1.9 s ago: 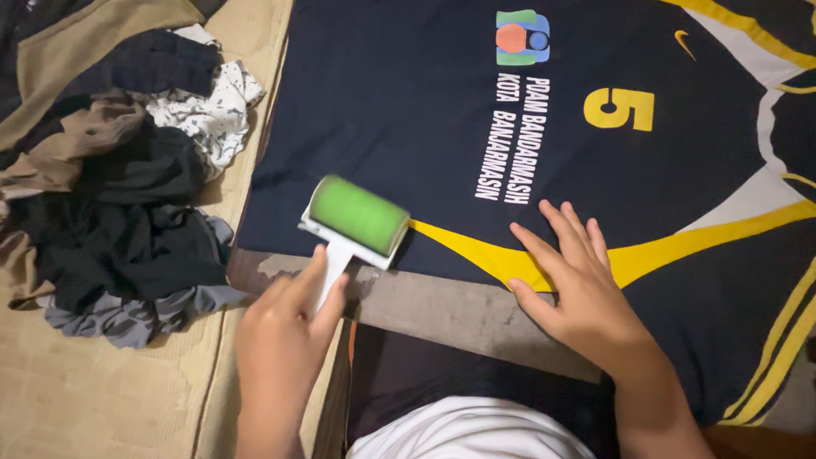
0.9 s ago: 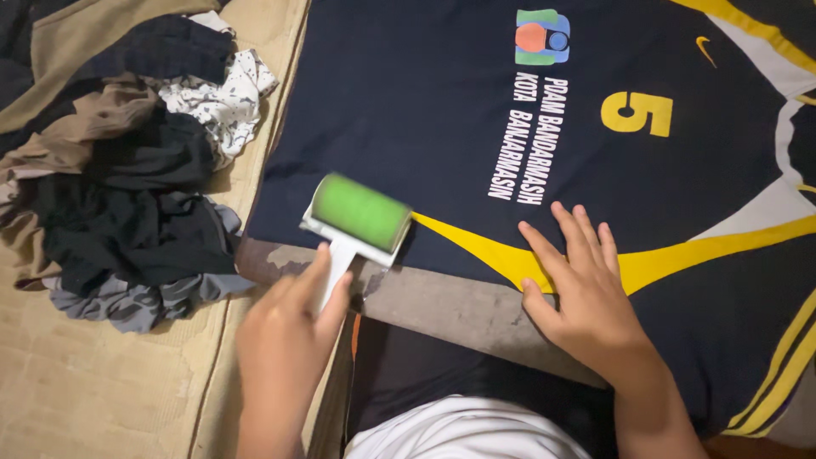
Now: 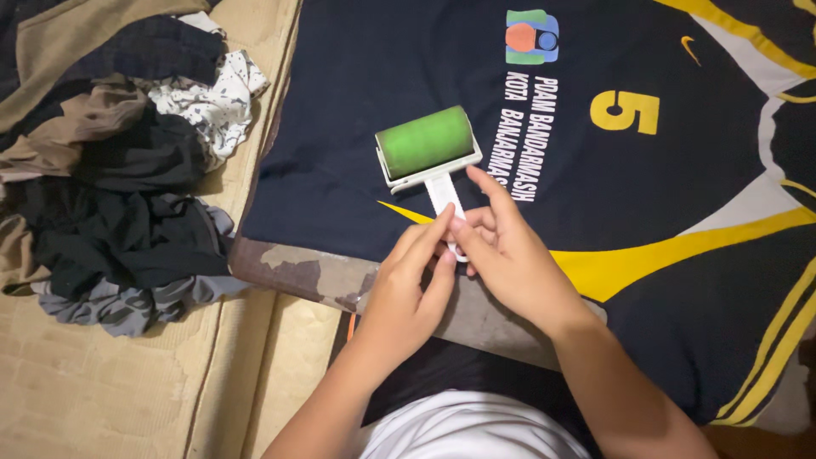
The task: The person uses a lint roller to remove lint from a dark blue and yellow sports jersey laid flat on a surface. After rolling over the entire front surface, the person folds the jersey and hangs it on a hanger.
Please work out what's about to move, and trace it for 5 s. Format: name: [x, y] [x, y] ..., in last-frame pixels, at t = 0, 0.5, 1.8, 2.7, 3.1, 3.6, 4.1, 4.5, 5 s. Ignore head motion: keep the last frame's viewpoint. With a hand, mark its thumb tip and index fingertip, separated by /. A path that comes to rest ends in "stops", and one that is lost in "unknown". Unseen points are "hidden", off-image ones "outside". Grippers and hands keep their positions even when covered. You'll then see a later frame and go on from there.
green lint roller with white handle: [428, 153] [446, 193] [269, 185] [388, 208] [548, 255] [591, 190] [598, 187] [717, 210] [782, 246]
left hand: [454, 257]/[455, 209] [332, 237]/[328, 209] [228, 231]/[227, 223] [310, 218]/[300, 191] [337, 208]/[322, 177] [412, 120]/[417, 110] [421, 106]/[412, 106] [490, 195]/[483, 195] [691, 157]/[704, 135]
right hand: [456, 230]/[465, 174] [528, 232]/[496, 206] [322, 219]/[302, 189] [438, 255]/[421, 215] [609, 320]/[597, 272] [614, 253]/[621, 212] [618, 254]/[625, 214] [711, 278]/[736, 245] [772, 310]/[800, 279]

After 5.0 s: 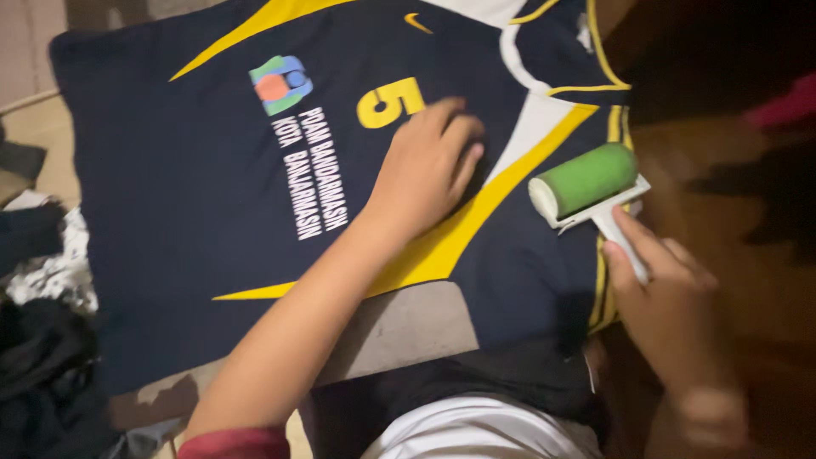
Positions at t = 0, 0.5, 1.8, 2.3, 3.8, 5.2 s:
green lint roller with white handle: [590, 187] [595, 107] [628, 228] [609, 182] [622, 229] [579, 297]
dark blue and yellow sports jersey: [325, 156] [325, 156] [346, 149] [325, 129] [357, 131] [335, 120]
left hand: [477, 150]/[475, 130] [529, 65]/[519, 11] [578, 81]/[594, 52] [379, 58]/[350, 13] [521, 359]/[522, 348] [444, 303]/[463, 288]
right hand: [610, 245]/[618, 208] [601, 169]/[617, 130] [645, 303]/[659, 260] [620, 250]/[635, 211] [635, 297]/[648, 256] [612, 367]/[610, 318]

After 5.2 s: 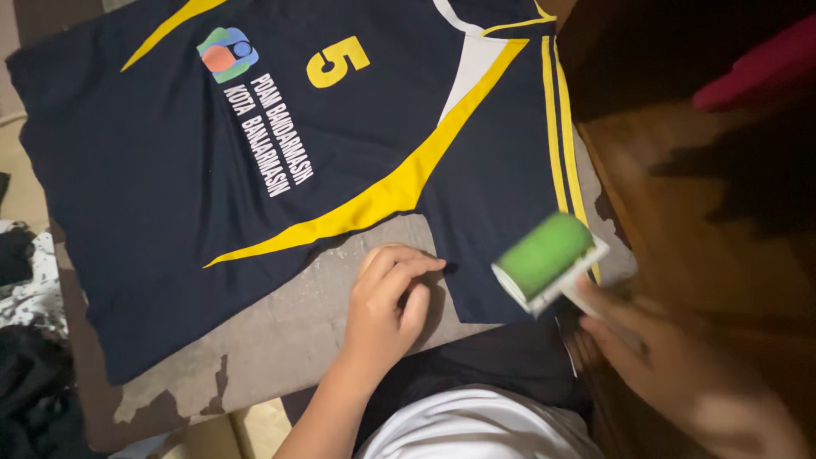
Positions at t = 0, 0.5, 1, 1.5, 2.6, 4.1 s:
green lint roller with white handle: [551, 264] [461, 173] [541, 274] [521, 265] [578, 281] [526, 127]
left hand: [418, 284]/[435, 266] [411, 275]/[425, 252] [411, 273]/[422, 254] [408, 272]/[418, 246] [472, 305]/[489, 275] [506, 318]/[528, 282]
right hand: [589, 326]/[583, 280] [484, 232]/[483, 191] [586, 333]/[570, 282] [570, 321]/[558, 271] [641, 337]/[636, 295] [535, 186]/[536, 157]

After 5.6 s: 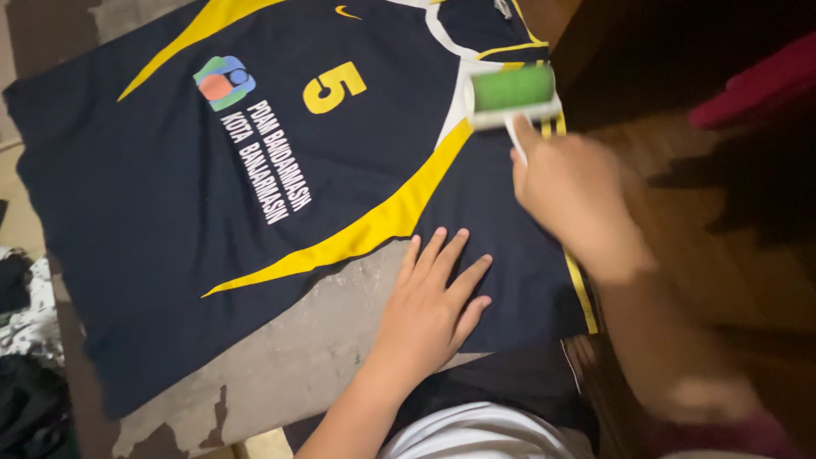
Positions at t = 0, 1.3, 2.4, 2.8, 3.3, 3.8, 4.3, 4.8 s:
green lint roller with white handle: [513, 98] [529, 153] [550, 199] [474, 53] [501, 127] [497, 95] [525, 149] [496, 82]
left hand: [486, 304]/[486, 260] [471, 288]/[468, 256] [472, 288]/[469, 257] [474, 287]/[471, 256] [470, 289]/[466, 256] stops
right hand: [517, 156]/[520, 121] [536, 218]/[542, 183] [565, 263]/[567, 224] [487, 99]/[487, 78] [514, 195]/[515, 158] [507, 155]/[511, 121] [535, 217]/[542, 177] [505, 141]/[509, 108]

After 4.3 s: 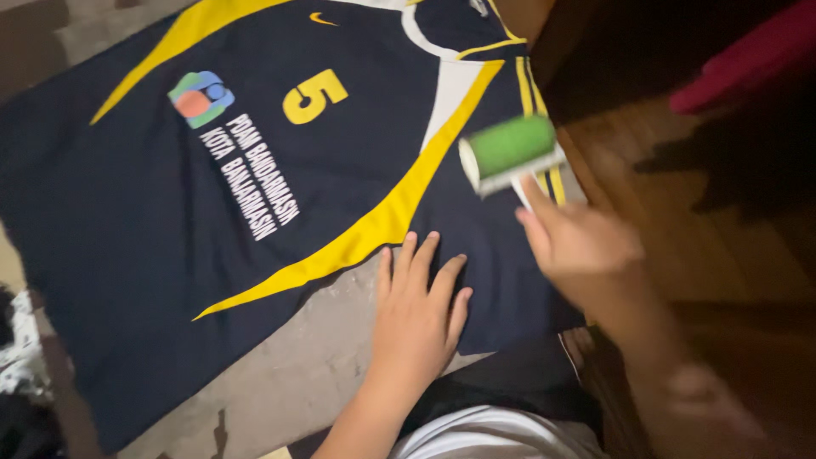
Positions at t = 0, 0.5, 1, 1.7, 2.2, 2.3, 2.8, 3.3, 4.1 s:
green lint roller with white handle: [513, 154] [482, 91] [505, 181] [491, 231] [460, 212] [472, 227] [512, 263] [563, 274] [517, 285]
left hand: [467, 294]/[461, 258] [466, 297]/[459, 262] [382, 330]/[377, 302] [196, 346]/[151, 328] [358, 297]/[334, 262] [370, 296]/[355, 261] [389, 302]/[391, 272] [393, 306]/[399, 284] [403, 311]/[410, 290]
right hand: [525, 220]/[530, 181] [493, 147]/[495, 115] [530, 244]/[530, 199] [529, 298]/[517, 244] [497, 275]/[485, 230] [512, 284]/[501, 240] [580, 297]/[563, 252] [640, 298]/[618, 277] [580, 285]/[561, 268]

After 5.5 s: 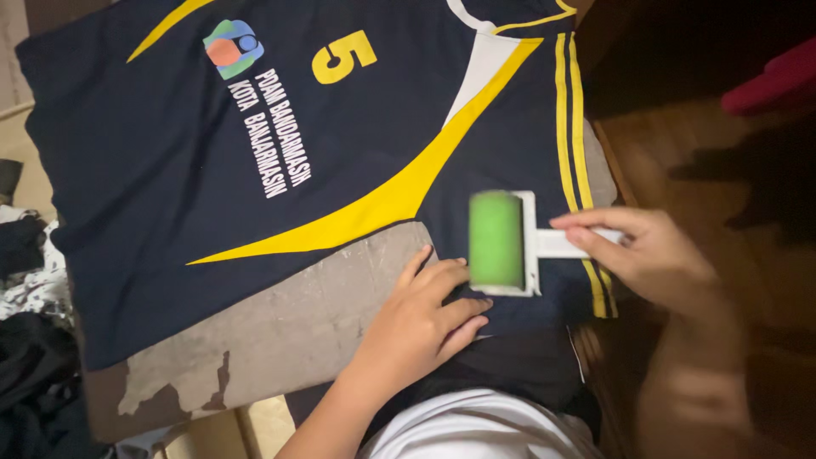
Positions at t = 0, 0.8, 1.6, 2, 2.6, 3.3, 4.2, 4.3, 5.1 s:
green lint roller with white handle: [506, 242] [520, 192] [587, 240] [492, 109] [540, 172] [543, 201] [518, 175] [533, 207] [326, 150]
dark blue and yellow sports jersey: [282, 115] [282, 115] [282, 115] [282, 115] [282, 115] [282, 115] [282, 115] [282, 115] [291, 135]
left hand: [483, 326]/[485, 307] [472, 331]/[479, 313] [473, 316]/[474, 299] [466, 311]/[474, 275] [472, 297]/[465, 243] [467, 304]/[459, 248] [458, 311]/[449, 255] [458, 312]/[451, 257] [134, 116]/[96, 91]
right hand: [574, 241]/[561, 229] [588, 216]/[587, 187] [633, 294]/[631, 241] [518, 155]/[520, 127] [563, 242]/[567, 206] [555, 270]/[563, 229] [528, 246]/[533, 206] [547, 281]/[552, 234] [379, 198]/[364, 153]

